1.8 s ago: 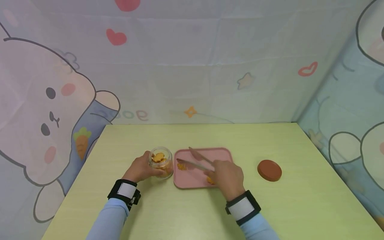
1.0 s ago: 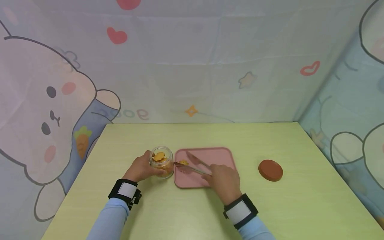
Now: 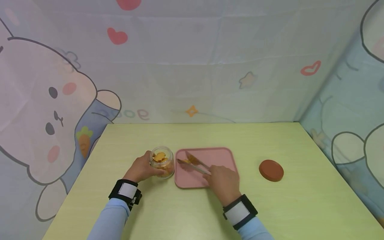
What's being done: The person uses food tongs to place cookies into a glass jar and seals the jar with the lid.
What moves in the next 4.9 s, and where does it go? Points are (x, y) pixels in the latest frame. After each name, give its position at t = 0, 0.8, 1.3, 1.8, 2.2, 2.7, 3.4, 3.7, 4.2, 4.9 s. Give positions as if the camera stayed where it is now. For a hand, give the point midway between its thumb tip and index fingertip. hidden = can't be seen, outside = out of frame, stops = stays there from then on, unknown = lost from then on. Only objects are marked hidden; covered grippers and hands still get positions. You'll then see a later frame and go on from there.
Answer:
metal food tongs: (204, 169) (206, 170) (208, 170) (211, 168) (212, 166) (211, 162) (200, 151) (194, 149) (184, 152) (187, 152)
small yellow cookie: (187, 162) (190, 162) (192, 161) (195, 158) (195, 156) (194, 151) (181, 141) (173, 141) (164, 144) (163, 156)
right hand: (212, 173) (214, 174) (215, 174) (217, 172) (218, 170) (218, 167) (207, 154) (202, 154) (193, 154) (197, 156)

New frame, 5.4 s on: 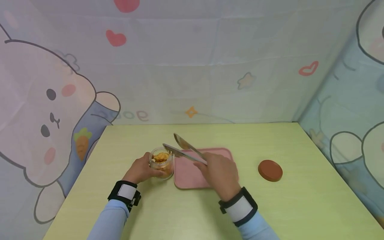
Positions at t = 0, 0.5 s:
metal food tongs: (194, 155) (204, 159)
right hand: (203, 162) (212, 165)

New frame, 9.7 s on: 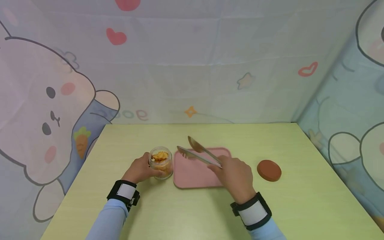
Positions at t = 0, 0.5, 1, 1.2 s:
metal food tongs: (208, 157) (220, 162) (236, 170) (240, 172)
right hand: (218, 166) (229, 170) (241, 176) (244, 179)

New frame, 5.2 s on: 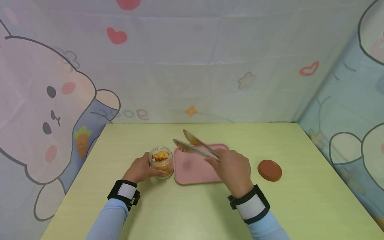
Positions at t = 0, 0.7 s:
metal food tongs: (206, 151) (188, 149)
small yellow cookie: (189, 145) (170, 145)
right hand: (214, 159) (195, 152)

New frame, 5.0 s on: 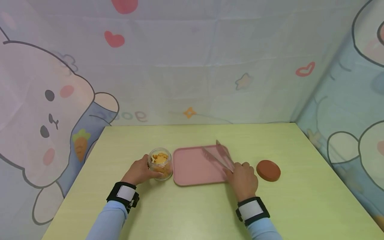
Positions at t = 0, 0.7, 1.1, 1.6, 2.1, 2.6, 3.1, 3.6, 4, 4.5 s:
round brown lid: (268, 170) (268, 170) (268, 170) (268, 170) (268, 170) (261, 165) (263, 167) (253, 159) (242, 158) (237, 163)

